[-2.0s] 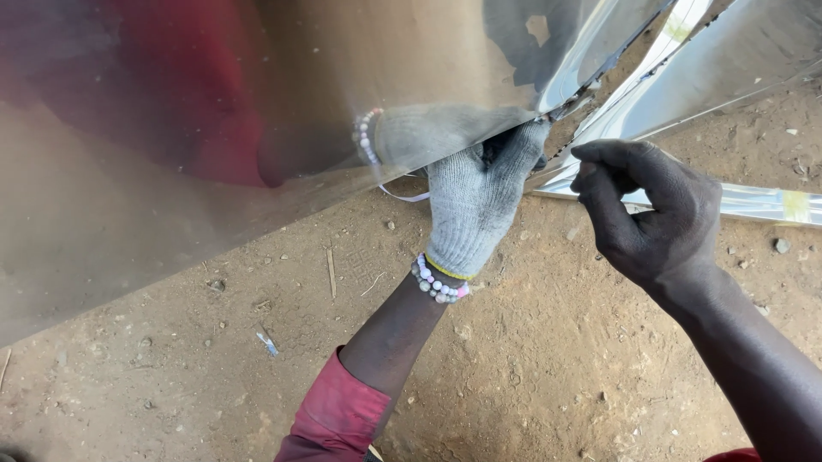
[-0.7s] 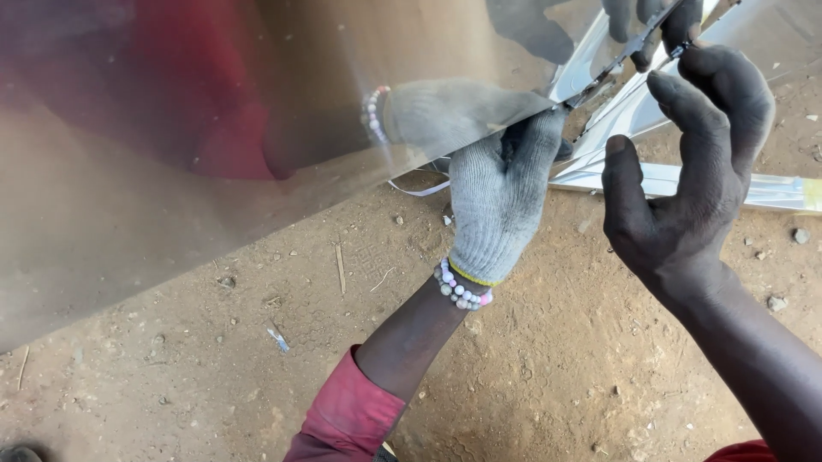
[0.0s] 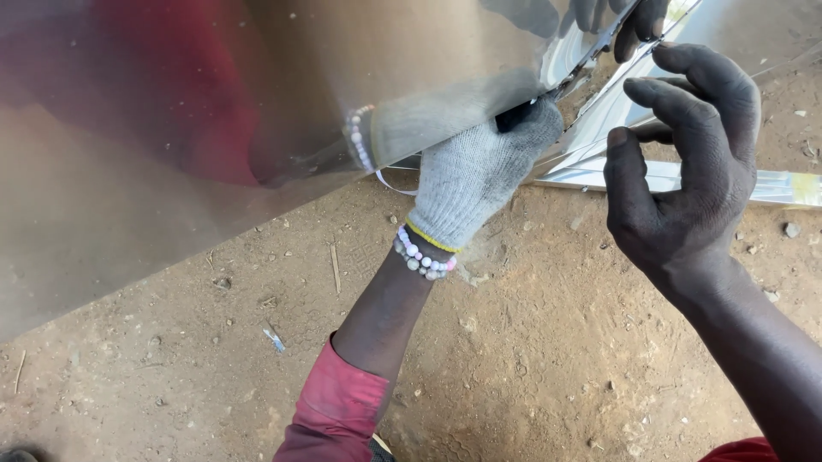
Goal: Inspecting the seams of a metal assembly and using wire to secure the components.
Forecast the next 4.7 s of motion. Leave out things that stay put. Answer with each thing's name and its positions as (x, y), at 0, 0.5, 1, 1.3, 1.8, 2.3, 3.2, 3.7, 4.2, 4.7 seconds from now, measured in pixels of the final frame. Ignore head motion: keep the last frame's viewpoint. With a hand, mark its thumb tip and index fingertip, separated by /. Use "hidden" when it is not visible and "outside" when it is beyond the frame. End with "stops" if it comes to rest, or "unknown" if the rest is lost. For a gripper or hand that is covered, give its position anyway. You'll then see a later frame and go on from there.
left hand: (544, 99)/(533, 133) (543, 107)/(530, 130) (532, 123)/(529, 138) (543, 107)/(537, 119) (542, 102)/(537, 136) (531, 110)/(522, 118) (538, 98)/(531, 124) (537, 109)/(524, 125) (516, 120)/(499, 105) (541, 118)/(528, 108)
right hand: (630, 130)/(631, 91) (631, 127)/(630, 90) (634, 120)/(630, 88) (633, 119)/(628, 88) (628, 120)/(625, 90) (634, 127)/(628, 97) (635, 129)/(623, 103) (640, 124)/(625, 100) (638, 128)/(623, 105) (642, 127)/(619, 115)

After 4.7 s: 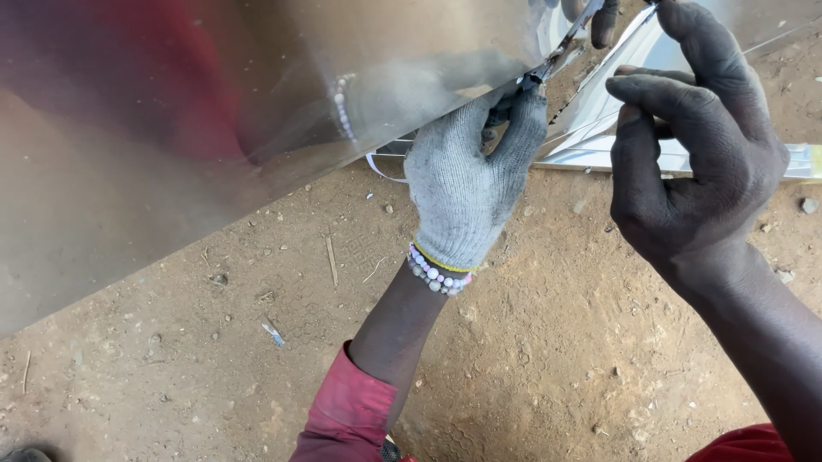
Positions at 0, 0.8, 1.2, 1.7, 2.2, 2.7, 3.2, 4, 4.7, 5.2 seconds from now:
left hand: (533, 98)/(520, 87) (530, 93)/(524, 82) (520, 91)/(520, 89) (523, 92)/(530, 104) (525, 89)/(526, 87) (529, 87)/(531, 87) (525, 90)/(526, 84) (523, 88)/(530, 118) (530, 84)/(524, 82) (532, 84)/(517, 117)
right hand: (645, 104)/(620, 91) (643, 98)/(619, 91) (643, 99)/(620, 88) (641, 96)/(617, 89) (643, 98)/(616, 93) (632, 102)/(609, 99) (634, 105)/(606, 99) (628, 105)/(606, 99) (632, 108)/(604, 101) (637, 105)/(610, 99)

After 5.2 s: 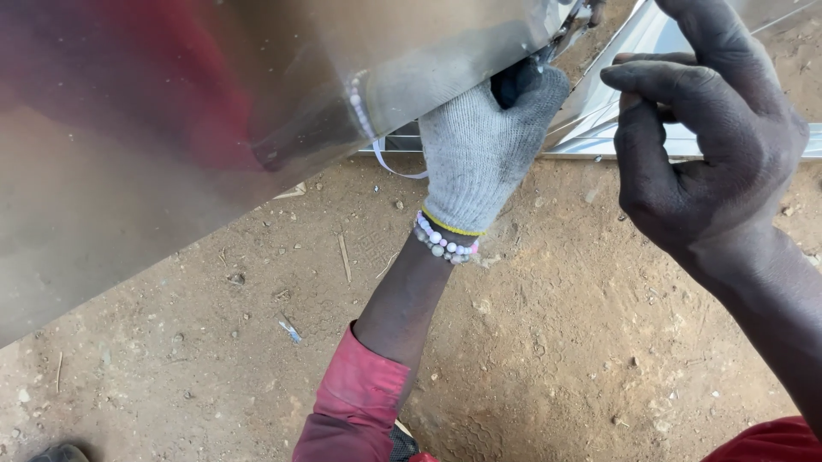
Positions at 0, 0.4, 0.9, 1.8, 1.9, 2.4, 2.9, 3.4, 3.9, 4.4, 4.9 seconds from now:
short thin metal wire: hidden hidden hidden hidden hidden hidden hidden hidden hidden (451, 158) (489, 91)
left hand: (535, 67)/(522, 100) (516, 82)/(510, 85) (527, 69)/(522, 89) (519, 79)/(511, 117) (529, 78)/(521, 92) (537, 112)/(502, 94) (515, 110)/(519, 74) (526, 77)/(517, 46) (516, 109)/(524, 69) (438, 106)/(414, 93) (488, 132)/(485, 121)
right hand: (642, 83)/(615, 78) (642, 82)/(614, 80) (653, 78)/(625, 73) (657, 81)/(629, 70) (660, 79)/(629, 70) (663, 80)/(631, 72) (669, 77)/(634, 70) (673, 71)/(634, 67) (670, 78)/(631, 75) (666, 71)/(629, 69) (680, 72)/(638, 69)

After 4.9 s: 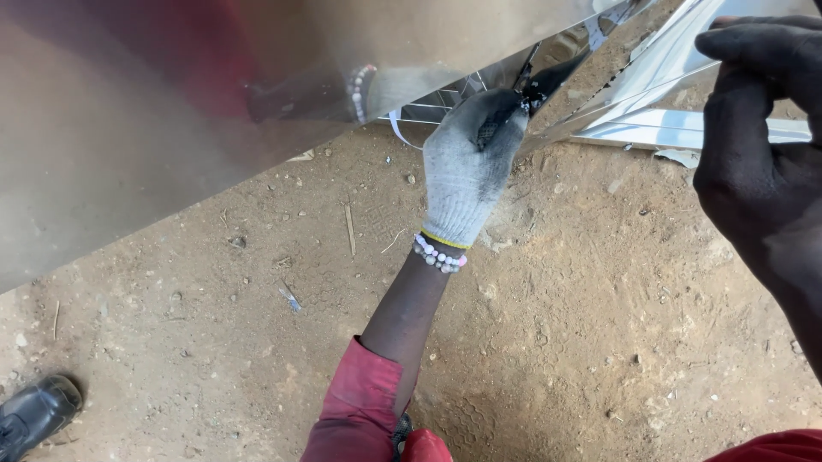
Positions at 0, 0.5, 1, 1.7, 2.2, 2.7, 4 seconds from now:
left hand: (522, 110)/(518, 98) (514, 93)/(516, 92) (515, 84)/(513, 77) (518, 86)/(520, 82) (540, 75)/(533, 102) (531, 76)/(520, 110) (508, 85)/(514, 112)

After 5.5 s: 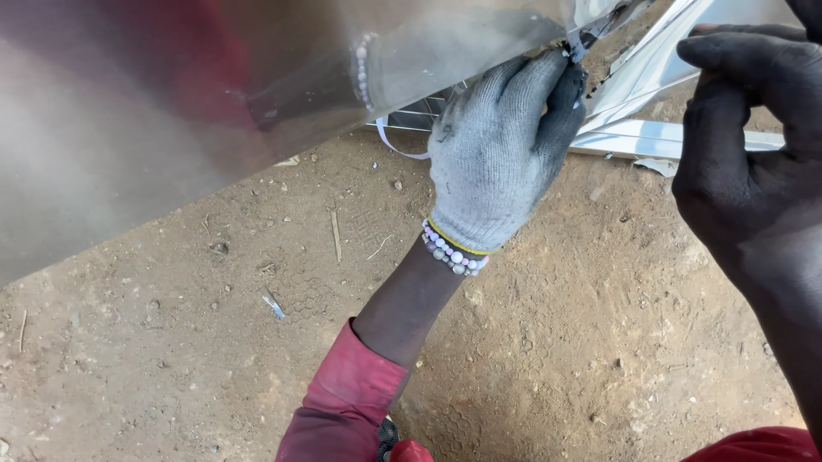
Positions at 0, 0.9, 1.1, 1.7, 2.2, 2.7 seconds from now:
left hand: (572, 77)/(564, 64) (545, 70)/(560, 18) (562, 70)/(568, 21) (550, 96)/(549, 50) (588, 72)/(571, 49) (601, 63)/outside

